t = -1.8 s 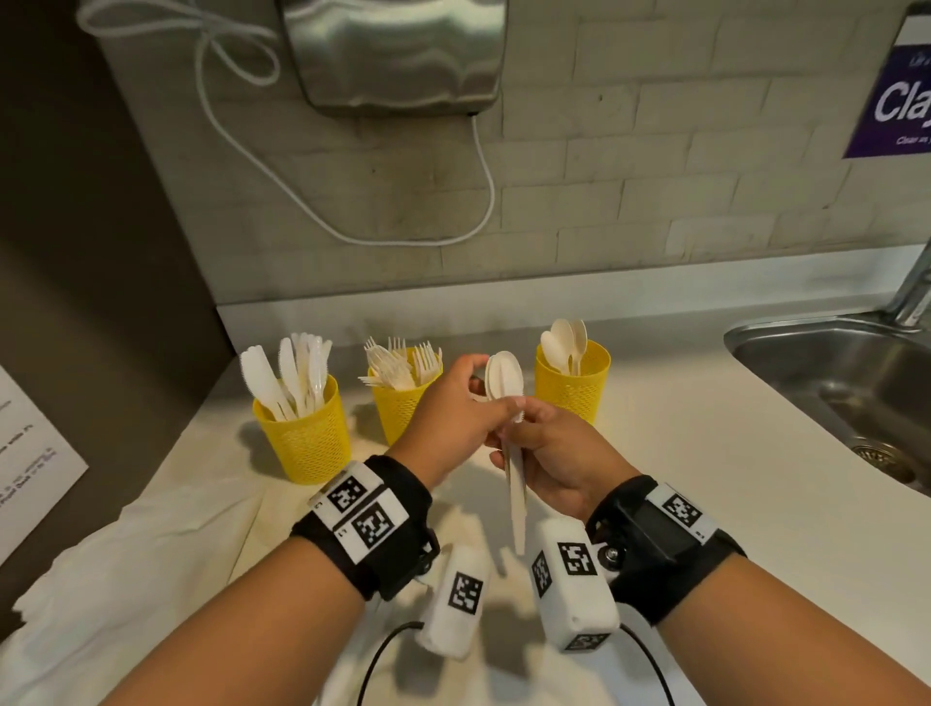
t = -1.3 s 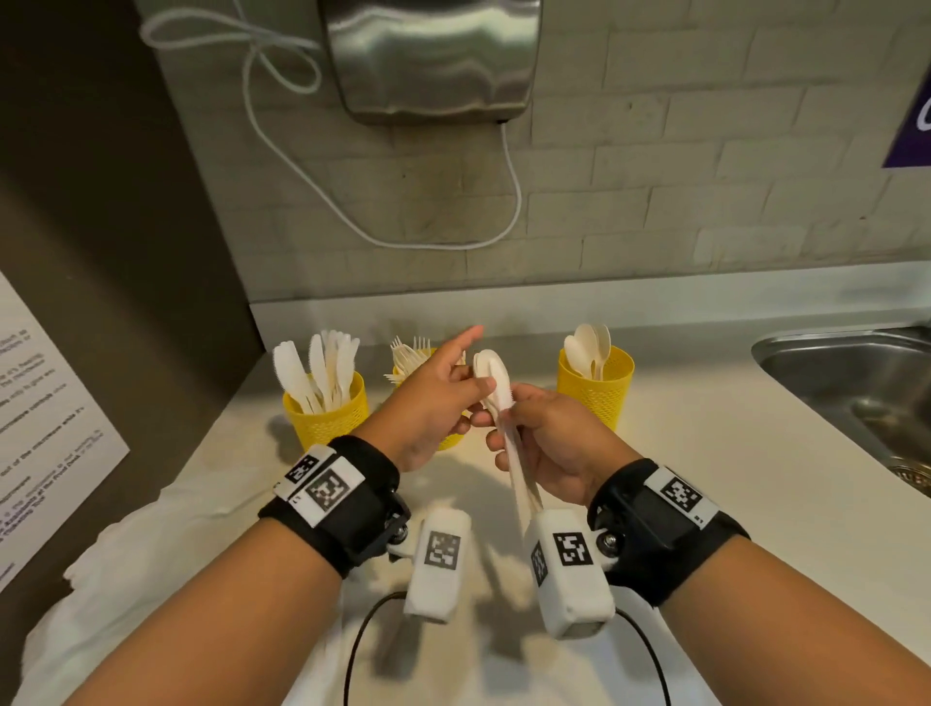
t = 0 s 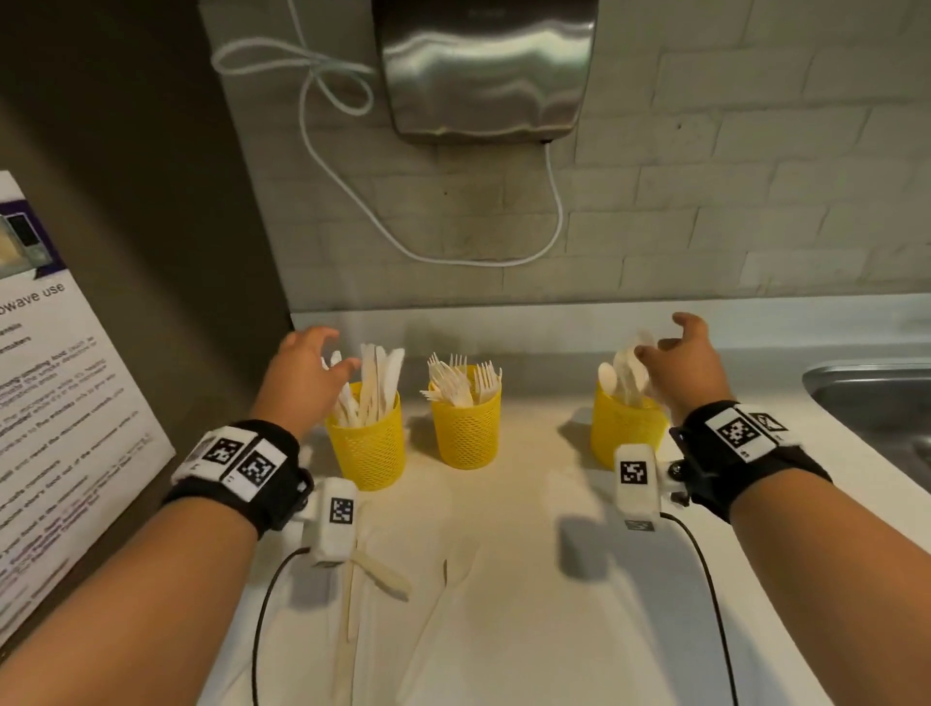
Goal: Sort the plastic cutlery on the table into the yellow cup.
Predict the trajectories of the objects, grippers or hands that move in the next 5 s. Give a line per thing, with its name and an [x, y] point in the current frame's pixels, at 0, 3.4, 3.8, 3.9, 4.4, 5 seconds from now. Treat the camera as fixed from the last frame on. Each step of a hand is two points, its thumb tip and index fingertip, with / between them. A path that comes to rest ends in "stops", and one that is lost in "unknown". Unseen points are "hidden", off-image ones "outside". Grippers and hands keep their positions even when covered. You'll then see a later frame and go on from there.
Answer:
bunch of plastic spoons, knives and forks: [371, 594] hidden [546, 503] [539, 494] [532, 484] [579, 481]
white plastic knife: hidden hidden hidden hidden [523, 435] [341, 336]

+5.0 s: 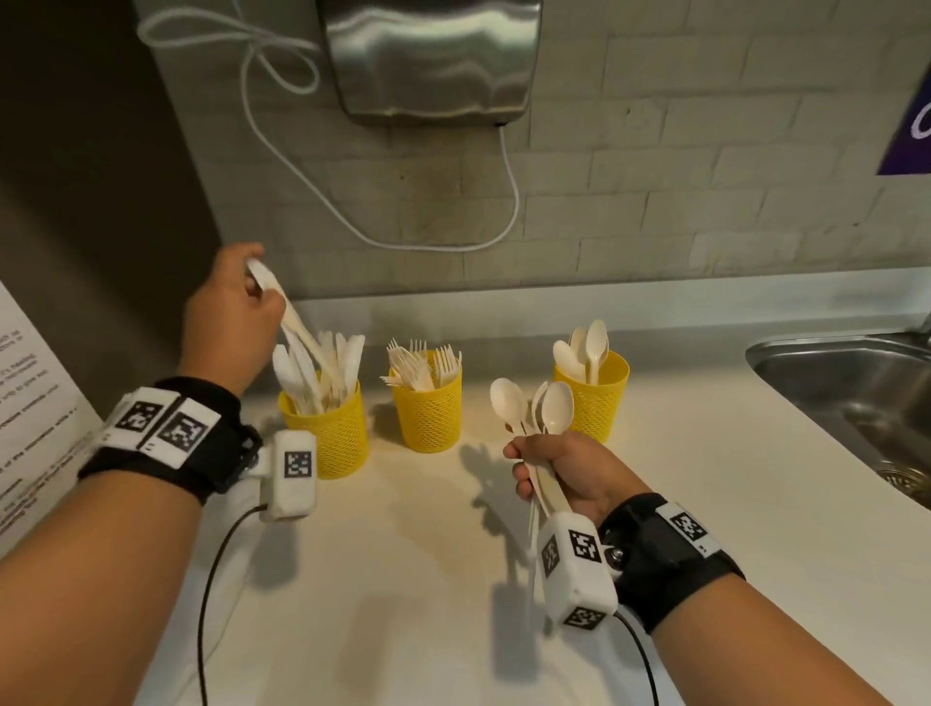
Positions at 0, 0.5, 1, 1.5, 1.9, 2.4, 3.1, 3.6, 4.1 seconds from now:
bunch of plastic spoons, knives and forks: [540, 459] [524, 457] [536, 466] [642, 470] [650, 469] [672, 484] [529, 468] [477, 458] [472, 446]
few white plastic spoons: [521, 422] [508, 427] [460, 385] [631, 422] [642, 335] [594, 352] hidden hidden hidden
cream plastic knife: hidden hidden [520, 435] [574, 438] [616, 440] [666, 443] [486, 435] [431, 414] [456, 429]
left hand: [268, 287]/[259, 241] [361, 335]/[351, 298] [431, 333]/[429, 307] [652, 392]/[657, 390] [634, 292]/[643, 280] [605, 322]/[604, 301] [465, 383]/[453, 366] [396, 432]/[395, 440] [465, 517]/[451, 478]
right hand: [512, 448]/[508, 450] [495, 445]/[487, 430] [498, 454]/[494, 440] [604, 444]/[598, 435] [628, 465]/[618, 439] [654, 462]/[638, 438] [503, 456]/[495, 448] [491, 367]/[439, 415] [461, 406]/[456, 403]

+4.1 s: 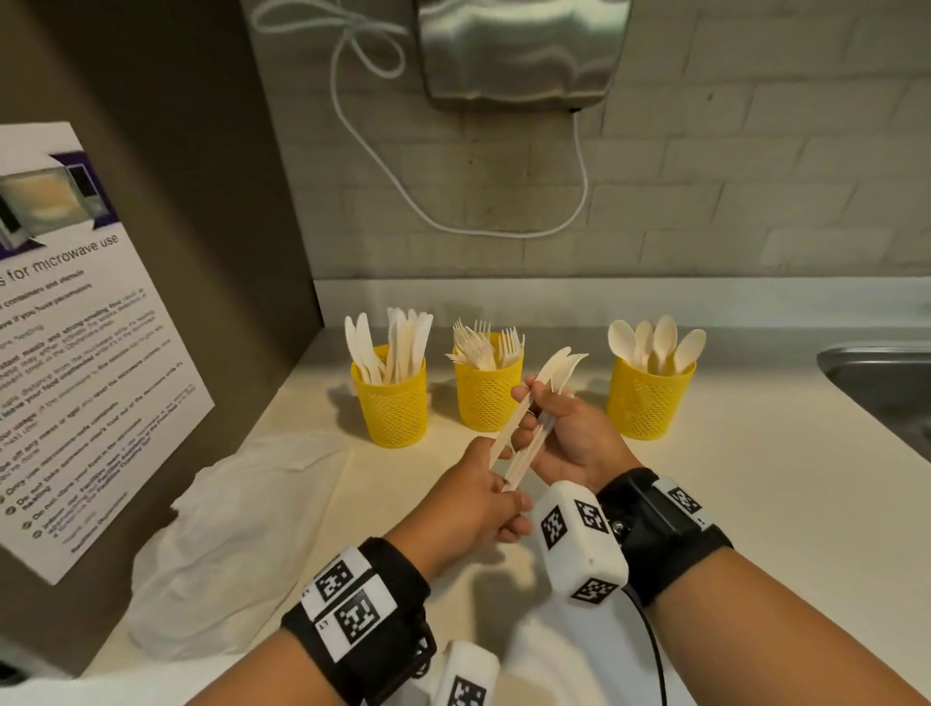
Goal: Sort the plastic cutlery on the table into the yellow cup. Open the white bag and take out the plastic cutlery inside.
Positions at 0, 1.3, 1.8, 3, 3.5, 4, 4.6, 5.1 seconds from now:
bunch of plastic spoons, knives and forks: [538, 425] [427, 435] [489, 399] [488, 333] hidden hidden hidden hidden
cream plastic knife: [524, 408] [437, 371] [454, 370] [390, 329] hidden hidden hidden hidden
left hand: [531, 490]/[516, 453] [424, 398]/[423, 397] [443, 394]/[449, 376] [401, 345]/[382, 339] unknown
right hand: [528, 386]/[523, 383] [408, 419]/[384, 389] [480, 408]/[464, 384] [494, 334]/[495, 312] unknown

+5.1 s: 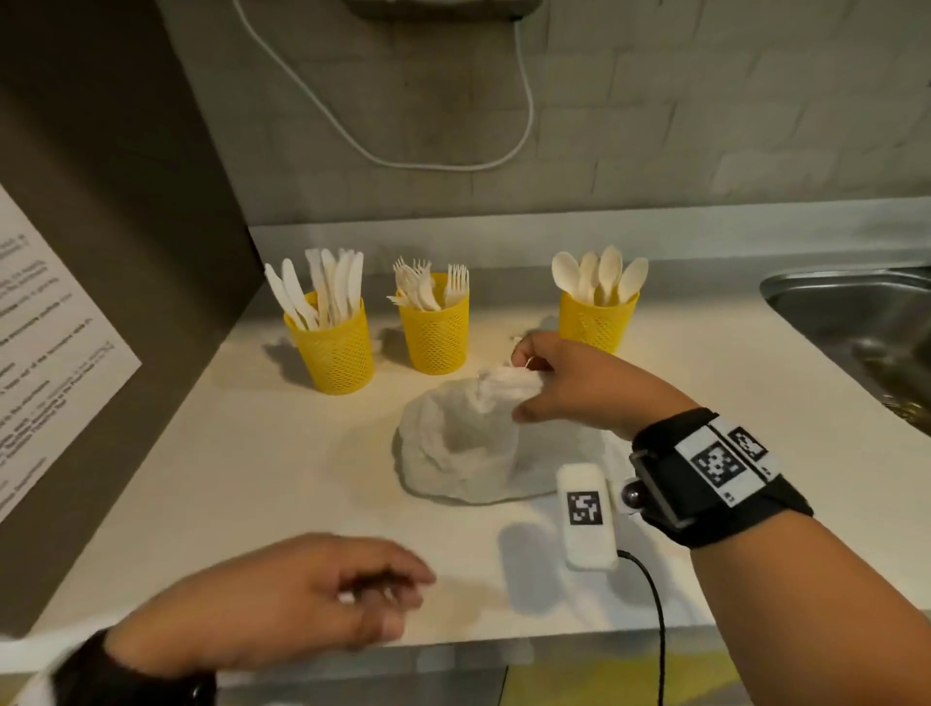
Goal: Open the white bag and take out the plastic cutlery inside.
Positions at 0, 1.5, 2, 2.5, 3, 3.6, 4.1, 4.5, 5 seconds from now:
white drawstring bag: hidden [515, 412] [519, 393] [510, 360] [489, 363] [486, 401] [498, 403] [492, 421] [478, 427]

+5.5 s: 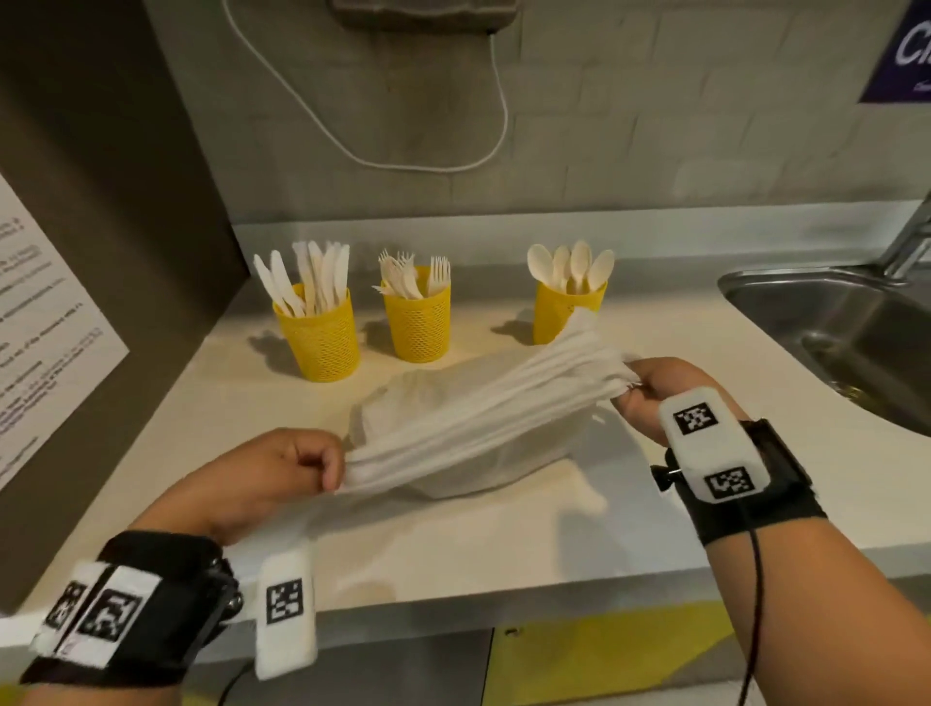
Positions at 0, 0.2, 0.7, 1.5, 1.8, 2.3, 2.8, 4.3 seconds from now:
white drawstring bag: [480, 422] [468, 426] [468, 432] [468, 437] [468, 436] [475, 428] [474, 447] [461, 412]
left hand: [338, 490]/[341, 481] [306, 448]/[340, 416] [364, 439]/[369, 424] [352, 390]/[364, 400] [350, 414]/[360, 390] [336, 450]/[389, 441] [376, 399]/[394, 408] [366, 377]/[363, 373]
right hand: [618, 357]/[609, 355] [580, 387]/[581, 358] [606, 377]/[586, 364] [595, 352]/[572, 382] [580, 417]/[577, 373] [603, 380]/[597, 361] [548, 371]/[568, 378] [551, 406]/[539, 399]

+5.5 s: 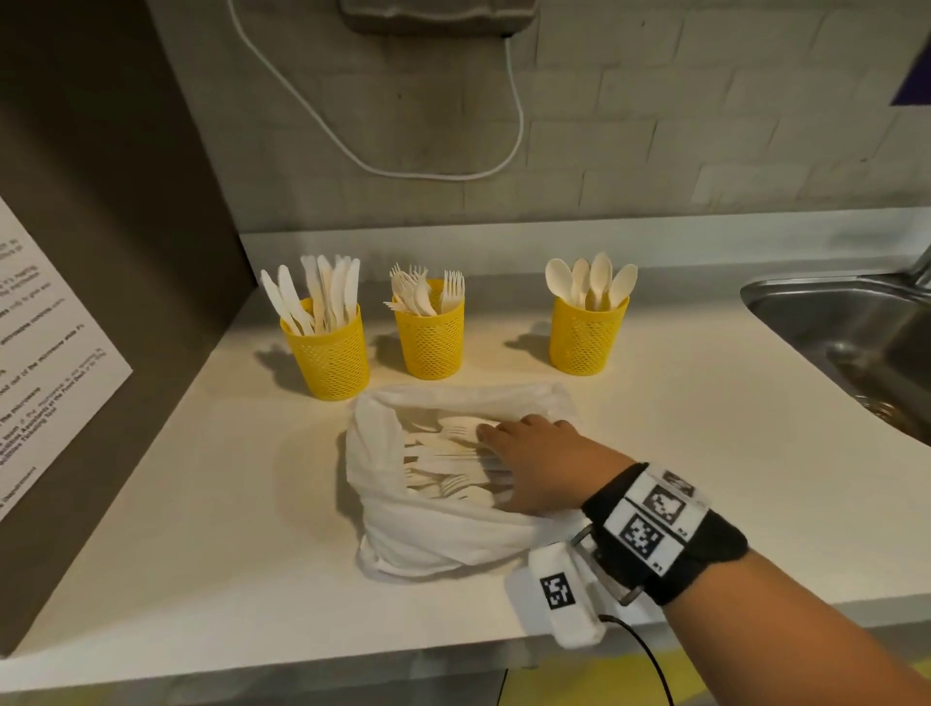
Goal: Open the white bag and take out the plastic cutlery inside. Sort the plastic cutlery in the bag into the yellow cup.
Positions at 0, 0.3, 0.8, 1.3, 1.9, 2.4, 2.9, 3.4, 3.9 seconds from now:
large handful of mixed plastic cutlery: [458, 463] hidden hidden hidden [521, 349] [493, 356] [511, 375] [557, 356] [552, 360]
bunch of white plastic forks: hidden hidden hidden hidden hidden [472, 342] [466, 372] [398, 255] [435, 267]

